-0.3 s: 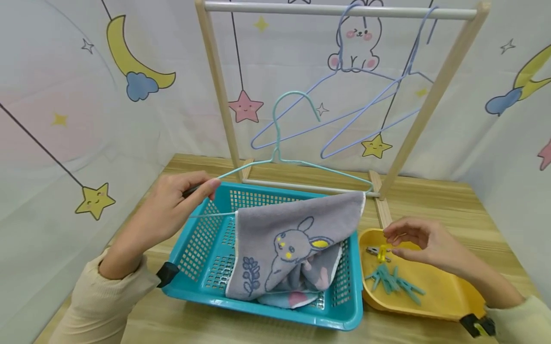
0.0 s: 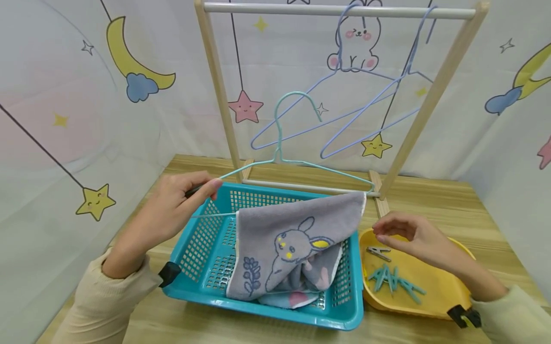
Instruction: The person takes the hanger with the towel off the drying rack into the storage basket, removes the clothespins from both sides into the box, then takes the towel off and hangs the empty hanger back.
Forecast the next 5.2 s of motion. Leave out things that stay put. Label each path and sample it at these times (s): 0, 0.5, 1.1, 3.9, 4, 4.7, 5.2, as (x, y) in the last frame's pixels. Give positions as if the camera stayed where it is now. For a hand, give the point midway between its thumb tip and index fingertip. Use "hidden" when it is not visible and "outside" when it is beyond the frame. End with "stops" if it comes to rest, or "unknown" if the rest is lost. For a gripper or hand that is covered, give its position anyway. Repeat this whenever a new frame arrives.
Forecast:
mint green wire hanger: (279, 161) (279, 162) (275, 160) (241, 142) (241, 142) (240, 143) (230, 149)
gray bunny towel: (291, 247) (290, 247) (288, 246) (290, 212) (290, 212) (267, 241) (267, 241)
left hand: (213, 192) (215, 191) (211, 191) (189, 179) (188, 179) (187, 181) (175, 185)
right hand: (371, 232) (329, 212) (299, 204) unknown

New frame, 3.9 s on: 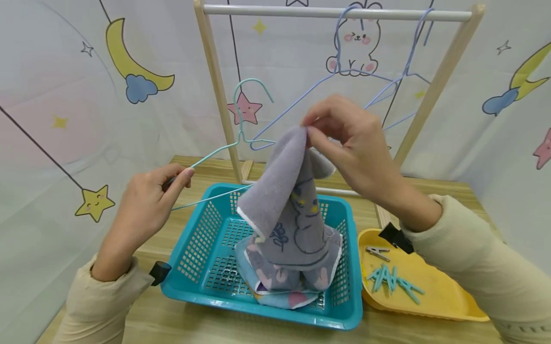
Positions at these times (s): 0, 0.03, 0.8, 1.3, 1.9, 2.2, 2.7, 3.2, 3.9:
mint green wire hanger: (241, 142) (241, 142) (240, 144) (230, 149) (216, 144) (222, 126) (233, 75) (251, 60) (258, 74)
gray bunny towel: (291, 213) (291, 212) (268, 241) stops
left hand: (189, 180) (189, 180) (188, 181) (176, 186) (165, 180) (176, 160) (184, 115) (204, 97) (215, 114)

